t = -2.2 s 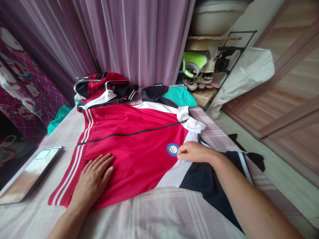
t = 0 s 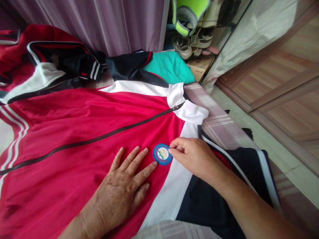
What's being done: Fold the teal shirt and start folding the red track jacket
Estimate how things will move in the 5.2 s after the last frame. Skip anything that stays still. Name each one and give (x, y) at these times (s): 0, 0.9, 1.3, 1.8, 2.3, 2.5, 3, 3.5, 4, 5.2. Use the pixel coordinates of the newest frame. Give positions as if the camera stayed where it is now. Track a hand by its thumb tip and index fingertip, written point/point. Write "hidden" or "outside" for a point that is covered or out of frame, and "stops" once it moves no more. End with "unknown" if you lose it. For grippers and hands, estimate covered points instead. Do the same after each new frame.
red track jacket with round blue badge: (107, 151) (107, 151) (107, 151) (107, 151) (107, 151) (107, 151) (107, 151) (107, 151) (107, 151) (96, 173)
left hand: (145, 181)/(158, 164) (144, 182)/(157, 165) (146, 181)/(157, 165) (144, 180)/(154, 157) (148, 181)/(151, 154) (148, 183)/(149, 155) (88, 198)/(90, 172) outside/(1, 206) outside/(0, 217) outside
right hand: (170, 150)/(169, 152) (173, 148)/(173, 154) (171, 147)/(172, 153) (173, 147)/(174, 153) (181, 133)/(180, 134) (186, 129)/(184, 129) (139, 138)/(139, 119) (153, 139)/(156, 123) (159, 139)/(162, 124) (166, 213)/(164, 214)

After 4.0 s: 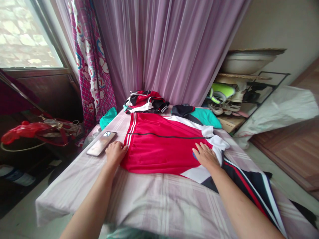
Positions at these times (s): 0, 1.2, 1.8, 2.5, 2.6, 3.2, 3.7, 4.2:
left hand: (126, 146)/(123, 148) (147, 173)/(147, 172) (149, 146)/(148, 143) (152, 145)/(147, 137) (152, 144)/(148, 137) (148, 142)/(147, 136) (148, 150)/(147, 142) (147, 149)/(147, 144)
right hand: (195, 150)/(197, 144) (197, 179)/(194, 183) (176, 148)/(174, 142) (197, 144)/(201, 139) (199, 144)/(202, 139) (203, 149)/(204, 144) (197, 151)/(197, 145) (201, 155)/(198, 152)

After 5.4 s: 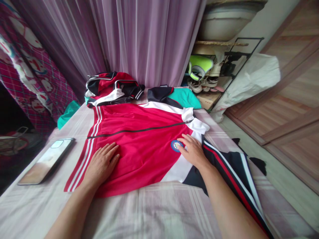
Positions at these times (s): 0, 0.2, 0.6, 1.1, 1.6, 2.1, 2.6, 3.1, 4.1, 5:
right hand: (178, 145)/(176, 140) (181, 143)/(176, 140) (185, 143)/(179, 143) (187, 146)/(181, 147) (186, 146)/(181, 148) (184, 144)/(178, 143) (185, 144)/(179, 144) (187, 144)/(181, 146) (185, 143)/(178, 141) (185, 142)/(183, 140)

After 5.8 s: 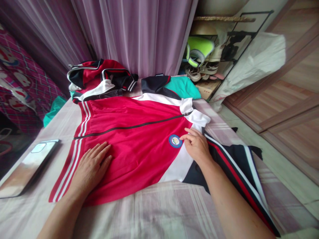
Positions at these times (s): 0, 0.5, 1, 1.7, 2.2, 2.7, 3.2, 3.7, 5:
right hand: (187, 139)/(179, 139) (186, 140)/(180, 143) (186, 140)/(179, 141) (181, 139)/(176, 138) (181, 139)/(176, 137) (180, 139)/(176, 137) (180, 140)/(176, 138) (181, 138)/(177, 135) (176, 132)/(177, 124)

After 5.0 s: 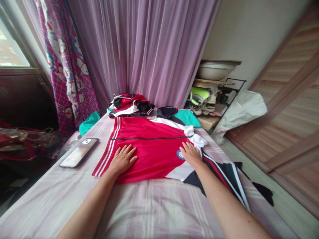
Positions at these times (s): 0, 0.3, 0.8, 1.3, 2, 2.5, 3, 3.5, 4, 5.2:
left hand: (136, 157)/(136, 148) (136, 156)/(136, 148) (135, 155)/(135, 149) (135, 155)/(135, 149) (135, 155)/(135, 149) (135, 156)/(135, 150) (135, 155)/(135, 149) (135, 156)/(135, 149) (135, 156)/(135, 149) (111, 160)/(110, 160)
right hand: (181, 148)/(182, 143) (186, 149)/(186, 144) (200, 154)/(198, 148) (210, 154)/(207, 155) (214, 156)/(211, 153) (203, 153)/(202, 152) unknown

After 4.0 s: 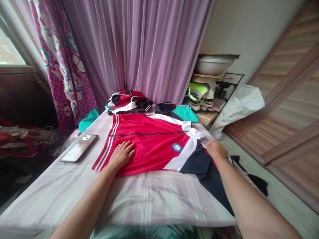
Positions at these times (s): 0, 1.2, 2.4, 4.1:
left hand: (134, 150)/(134, 144) (110, 154)/(109, 155) (106, 167)/(110, 158) (104, 164)/(110, 159)
right hand: (208, 144)/(206, 144) (197, 150)/(195, 151) (207, 148)/(206, 150) (181, 131)/(182, 135)

